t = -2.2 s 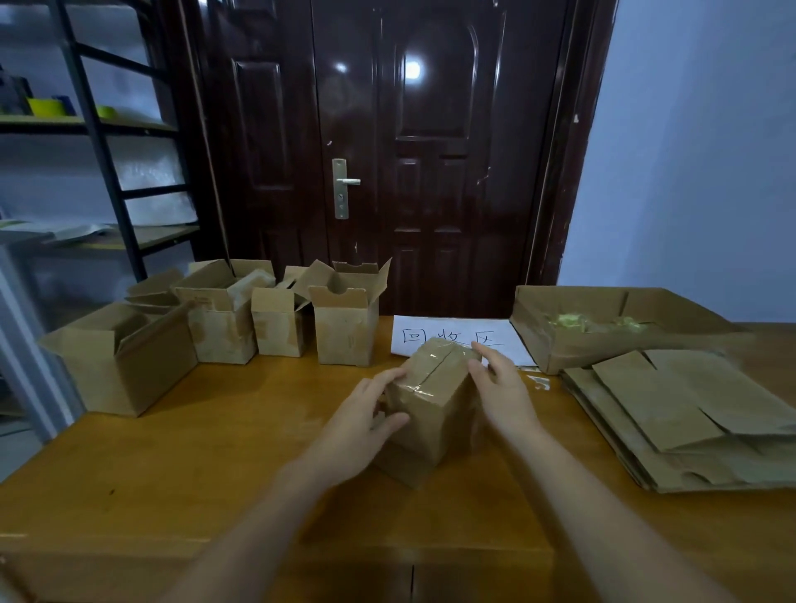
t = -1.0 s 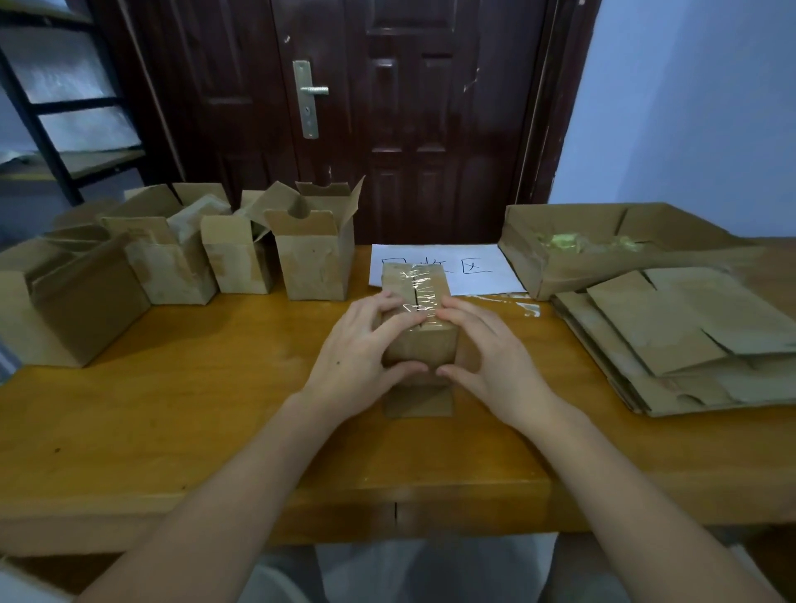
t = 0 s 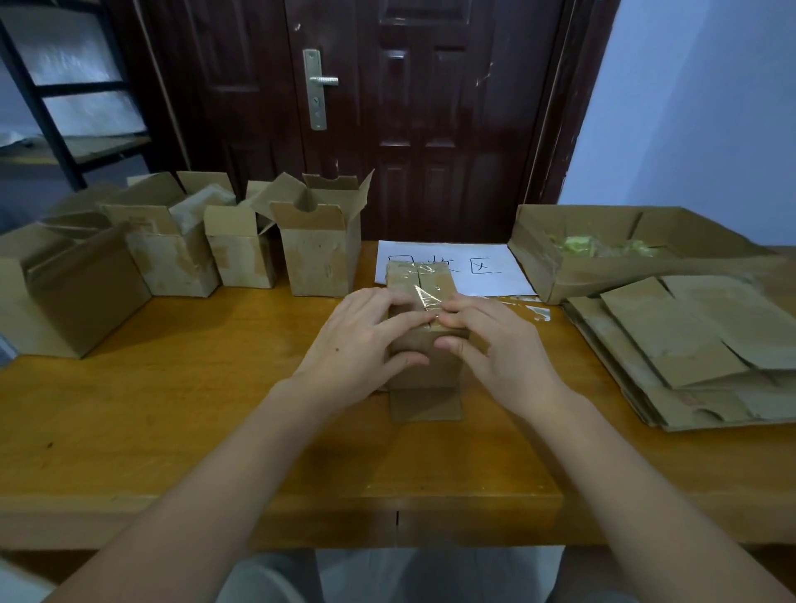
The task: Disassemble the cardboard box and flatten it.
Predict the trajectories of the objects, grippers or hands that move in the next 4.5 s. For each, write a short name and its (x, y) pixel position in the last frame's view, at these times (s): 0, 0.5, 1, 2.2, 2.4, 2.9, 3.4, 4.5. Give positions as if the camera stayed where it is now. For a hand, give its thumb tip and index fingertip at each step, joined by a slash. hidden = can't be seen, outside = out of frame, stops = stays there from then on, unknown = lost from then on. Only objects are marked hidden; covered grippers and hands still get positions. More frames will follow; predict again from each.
left hand: (425, 355)/(426, 309) (427, 337)/(426, 318) (436, 344)/(426, 315) (419, 334)/(422, 315) (422, 343)/(424, 315) (423, 345)/(414, 293) (419, 332)/(404, 281) (449, 329)/(401, 280)
right hand: (444, 344)/(443, 320) (447, 348)/(438, 309) (451, 344)/(445, 336) (425, 345)/(423, 322) (434, 336)/(425, 317) (428, 319)/(423, 318) (420, 313)/(418, 319) (410, 303)/(399, 317)

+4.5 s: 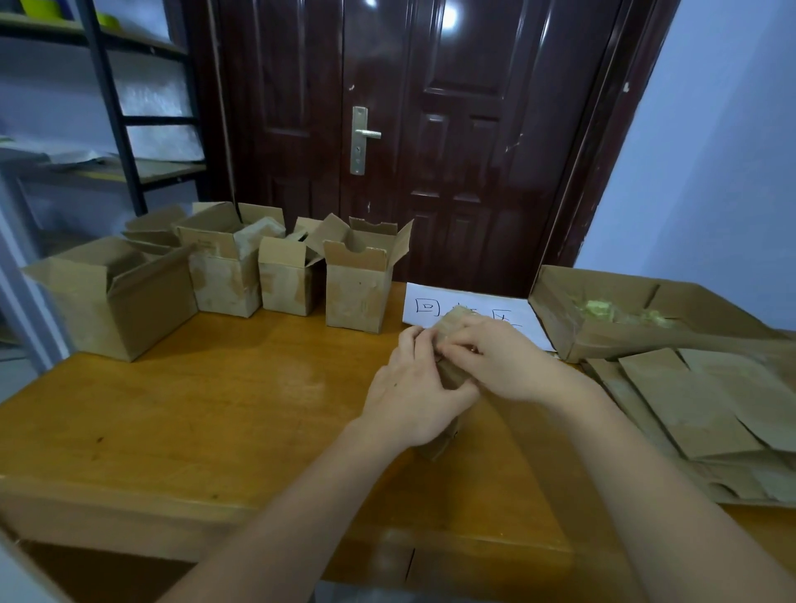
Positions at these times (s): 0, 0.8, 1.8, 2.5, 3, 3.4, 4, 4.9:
strip of clear tape: (453, 331) (443, 341) (475, 335) hidden hidden hidden (497, 334) (515, 326)
left hand: (479, 375)/(435, 324) (447, 388)/(436, 316) (463, 374)/(435, 315) (470, 371)/(441, 320) (471, 374)/(443, 322) (468, 372)/(444, 324) (471, 374)/(444, 321) (466, 378)/(444, 326)
right hand: (445, 347)/(433, 358) (449, 335)/(444, 347) (495, 322)/(485, 322) (457, 334)/(459, 347) (486, 335)/(474, 339) (457, 333)/(452, 310) (517, 330)/(503, 326) (547, 324)/(527, 317)

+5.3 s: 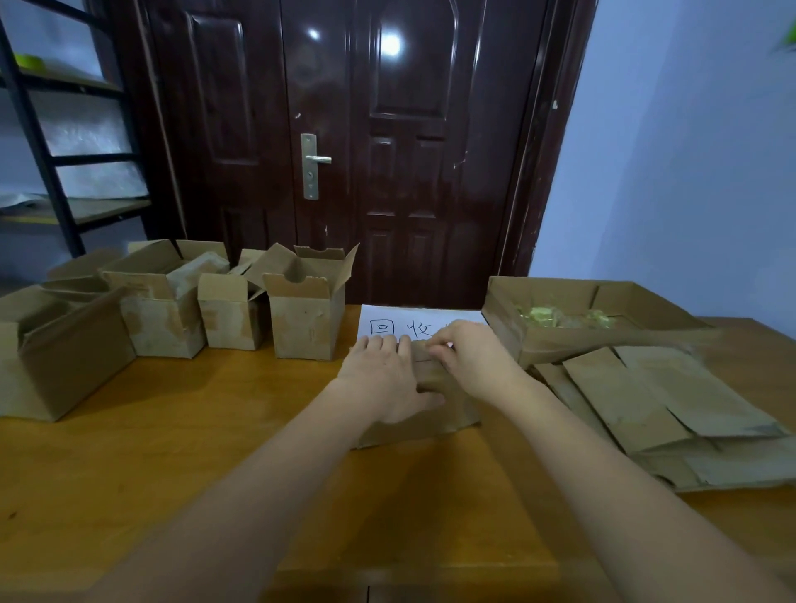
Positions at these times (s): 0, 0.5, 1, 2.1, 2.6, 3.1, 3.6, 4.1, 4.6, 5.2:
small taped cardboard box: (419, 395) (415, 392) (417, 392) (419, 391) (409, 392) (404, 393) (407, 389) stops
strip of clear tape: (457, 346) (457, 351) (472, 363) (529, 313) hidden hidden hidden hidden hidden hidden
left hand: (444, 392)/(406, 338) (441, 391)/(407, 340) (442, 392)/(408, 340) (445, 394)/(413, 334) (444, 393)/(412, 353) (407, 384)/(408, 339) (397, 393)/(407, 372) (393, 404)/(398, 371) (418, 400)/(393, 323) (415, 407)/(416, 350)
right hand: (432, 347)/(432, 357) (458, 342)/(460, 358) (499, 355)/(481, 355) (536, 318)/(537, 334) (445, 342)/(448, 310) (412, 380)/(412, 336) (425, 398)/(416, 367) (423, 410)/(423, 375) (421, 405)/(418, 364) (423, 406)/(417, 329)

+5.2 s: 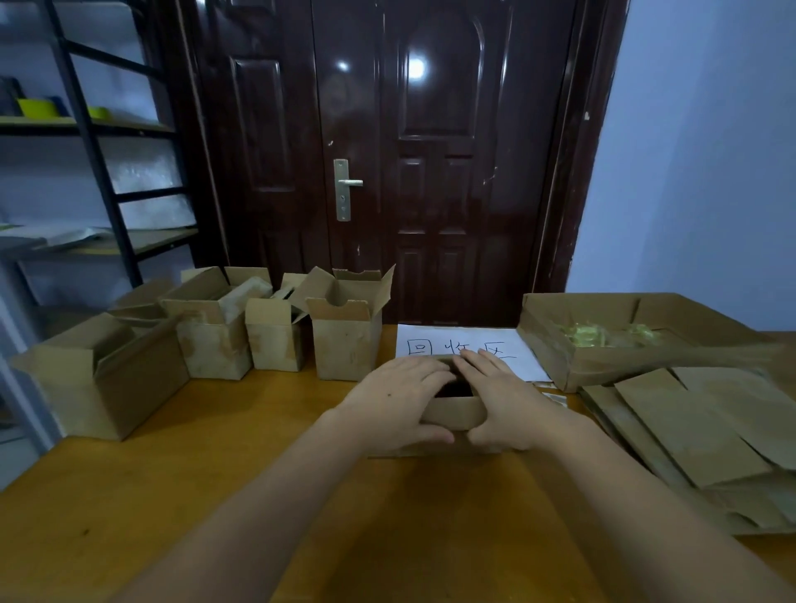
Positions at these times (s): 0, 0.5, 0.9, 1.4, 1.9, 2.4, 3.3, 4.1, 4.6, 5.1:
small taped cardboard box: (445, 409) (432, 406) (442, 403) (455, 404) (450, 404) (443, 411) (506, 467) (518, 455) (519, 459) (513, 443)
left hand: (459, 432)/(456, 372) (406, 420)/(395, 363) (461, 406)/(425, 344) (457, 411)/(424, 346) (456, 409)/(430, 347) (466, 416)/(447, 366) (540, 441)/(527, 392) (515, 426)/(471, 396) (508, 417)/(473, 386) (488, 400)/(476, 355)
right hand: (466, 431)/(456, 350) (465, 432)/(451, 351) (462, 432)/(449, 357) (464, 416)/(468, 353) (477, 410)/(487, 362) (485, 393)/(502, 355) (526, 403)/(529, 372) (561, 390)/(548, 353) (535, 415)/(535, 373) (535, 406)/(538, 358)

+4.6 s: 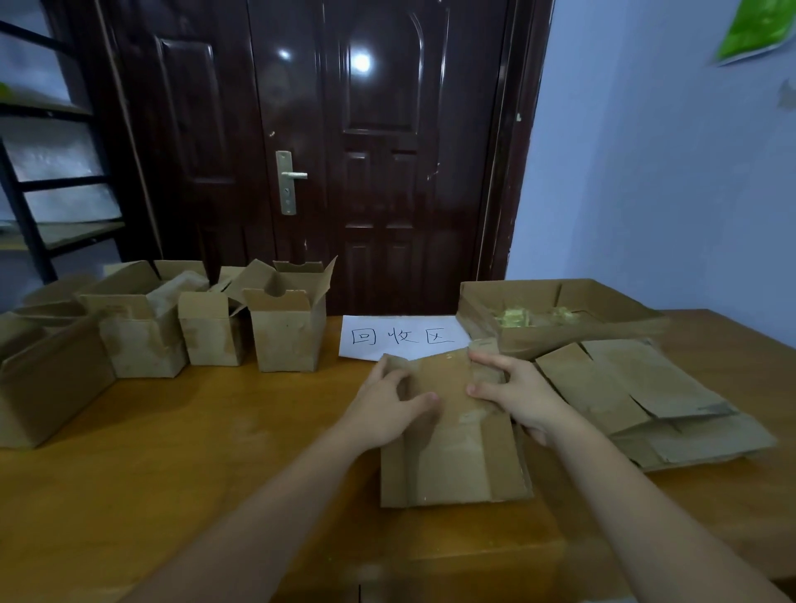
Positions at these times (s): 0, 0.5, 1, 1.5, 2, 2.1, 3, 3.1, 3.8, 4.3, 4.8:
small taped cardboard box: (451, 429) (443, 414) (416, 406) (381, 413) (379, 428) (379, 429) (388, 420) (388, 419) (388, 443) (383, 439) (381, 426)
left hand: (440, 392)/(412, 367) (420, 376)/(409, 335) (393, 371)/(377, 331) (357, 382)/(340, 344) (359, 392)/(345, 358) (359, 390)/(348, 354) (358, 393)/(358, 365) (357, 395)/(359, 368) (375, 447)/(345, 395) (364, 444)/(335, 401) (375, 446)/(337, 392)
right hand: (464, 388)/(465, 351) (462, 379)/(465, 336) (440, 361)/(456, 318) (412, 370)/(418, 346) (405, 393)/(406, 366) (408, 397)/(409, 371) (417, 396)/(419, 345) (414, 397)/(421, 342) (390, 425)/(401, 393) (399, 435)/(429, 420) (400, 449)/(433, 393)

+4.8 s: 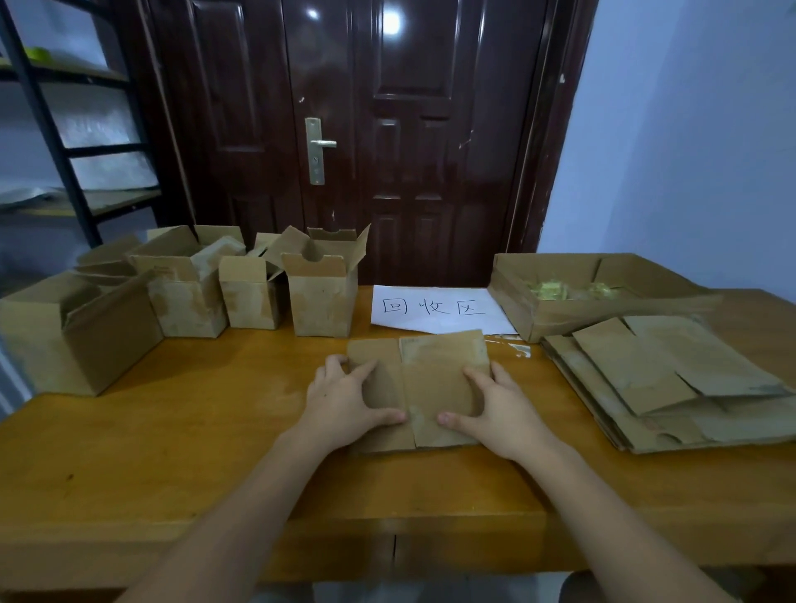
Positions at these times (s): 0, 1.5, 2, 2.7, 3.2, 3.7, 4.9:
small taped cardboard box: (417, 392) (673, 375) (678, 379) hidden hidden hidden (692, 368)
open oblong cardboard box: (81, 332) (81, 332) (81, 332) (81, 332) (75, 339) (72, 363) (438, 355)
left hand: (411, 410)/(373, 357) (682, 398)/(618, 352) (662, 402)/(618, 354) (260, 328)/(244, 281) (82, 338)/(58, 287) (75, 366)/(52, 308) (455, 364)/(429, 310)
right hand: (436, 414)/(469, 362) (682, 377)/(691, 360) (668, 385)/(679, 376) (277, 319)/(273, 273) (91, 326)/(68, 284) (119, 330)/(85, 313) (483, 362)/(471, 323)

